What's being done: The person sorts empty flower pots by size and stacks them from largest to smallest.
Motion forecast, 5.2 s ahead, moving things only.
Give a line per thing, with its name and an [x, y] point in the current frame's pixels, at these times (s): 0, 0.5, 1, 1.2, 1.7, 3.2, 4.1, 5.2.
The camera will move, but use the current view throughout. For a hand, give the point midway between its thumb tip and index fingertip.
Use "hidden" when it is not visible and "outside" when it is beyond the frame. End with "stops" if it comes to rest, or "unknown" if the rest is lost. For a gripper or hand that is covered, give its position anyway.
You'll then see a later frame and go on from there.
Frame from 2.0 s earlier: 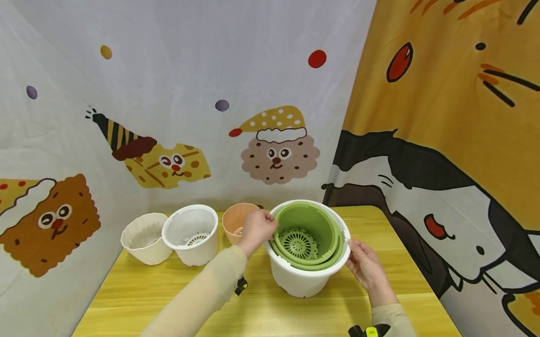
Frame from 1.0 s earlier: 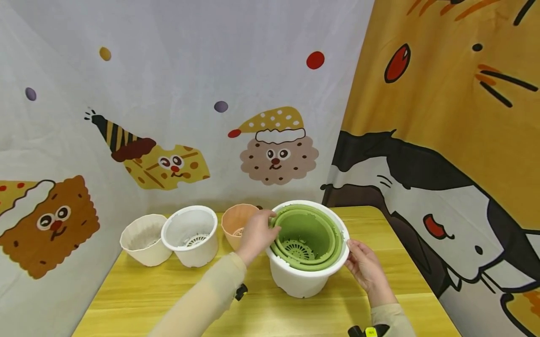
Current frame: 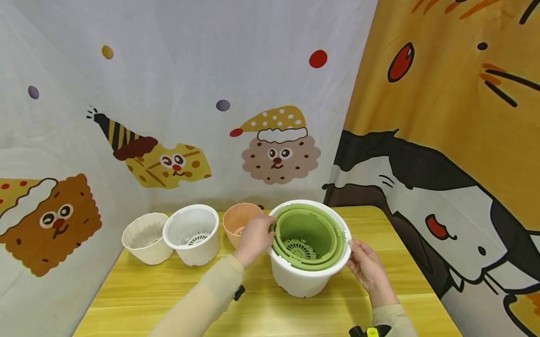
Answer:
left hand: [277, 232] [276, 227] [272, 225] [268, 226] [257, 234] [204, 253] [170, 247] [173, 243]

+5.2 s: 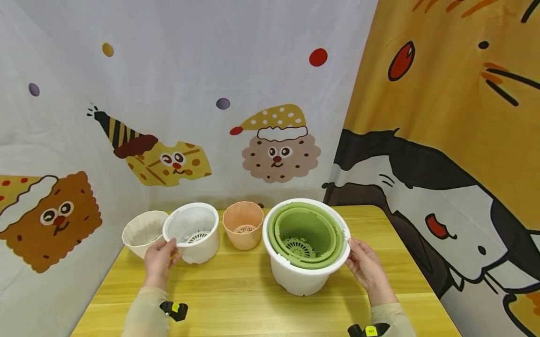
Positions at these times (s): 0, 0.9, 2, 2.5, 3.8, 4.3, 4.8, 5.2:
small white round flower pot: [192, 232] [191, 233] [194, 239] [192, 225] [219, 192] [247, 191] [275, 195] [290, 203]
left hand: [173, 241] [173, 241] [172, 251] [167, 239] [190, 208] [216, 207] [245, 206] [260, 209]

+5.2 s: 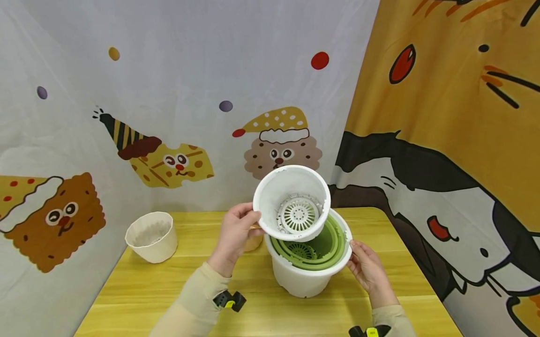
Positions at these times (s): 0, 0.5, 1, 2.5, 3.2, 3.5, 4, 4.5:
small white round flower pot: [292, 203] [303, 211] [308, 216] [308, 231] stops
left hand: [262, 210] [273, 213] [279, 215] [284, 227] stops

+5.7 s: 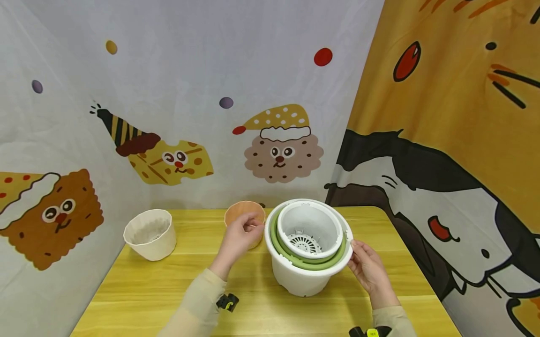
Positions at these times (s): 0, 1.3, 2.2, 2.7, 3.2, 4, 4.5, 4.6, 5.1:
peach flower pot: [244, 213] [244, 213] [244, 213] [245, 225] [245, 225] [242, 230] [239, 230] [238, 230] [235, 232]
left hand: [262, 221] [230, 211] [225, 217] [228, 222] [229, 226] [222, 233] [219, 236] [218, 237] [213, 241]

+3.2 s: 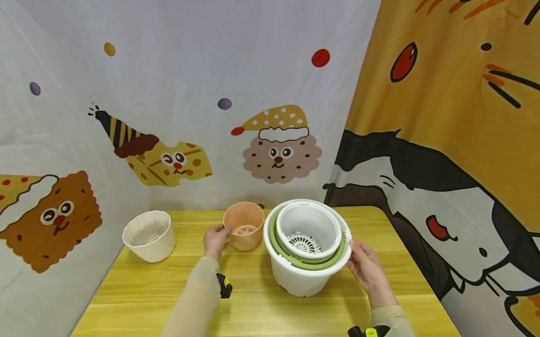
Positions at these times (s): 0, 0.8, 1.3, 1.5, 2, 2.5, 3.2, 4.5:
peach flower pot: [244, 226] [241, 230] [238, 230] [237, 230] [233, 232] [229, 229] [232, 207] [283, 194]
left hand: [228, 227] [221, 234] [218, 237] [217, 238] [212, 242] [208, 236] [209, 215] [254, 193]

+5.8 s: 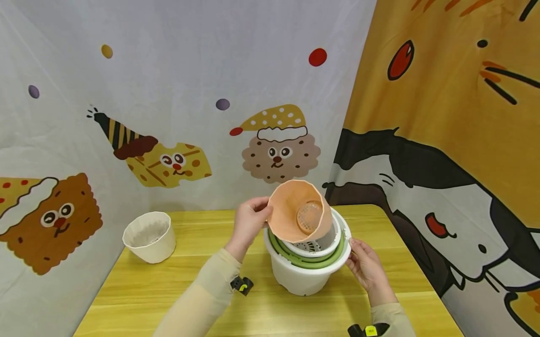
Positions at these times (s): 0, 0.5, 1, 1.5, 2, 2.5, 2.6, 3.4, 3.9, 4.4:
peach flower pot: [300, 212] [304, 215] [309, 220] [309, 222] [309, 224] stops
left hand: [275, 204] [281, 203] [286, 206] [287, 208] [288, 211] [289, 211] [289, 211] [289, 209] [279, 208] [248, 213]

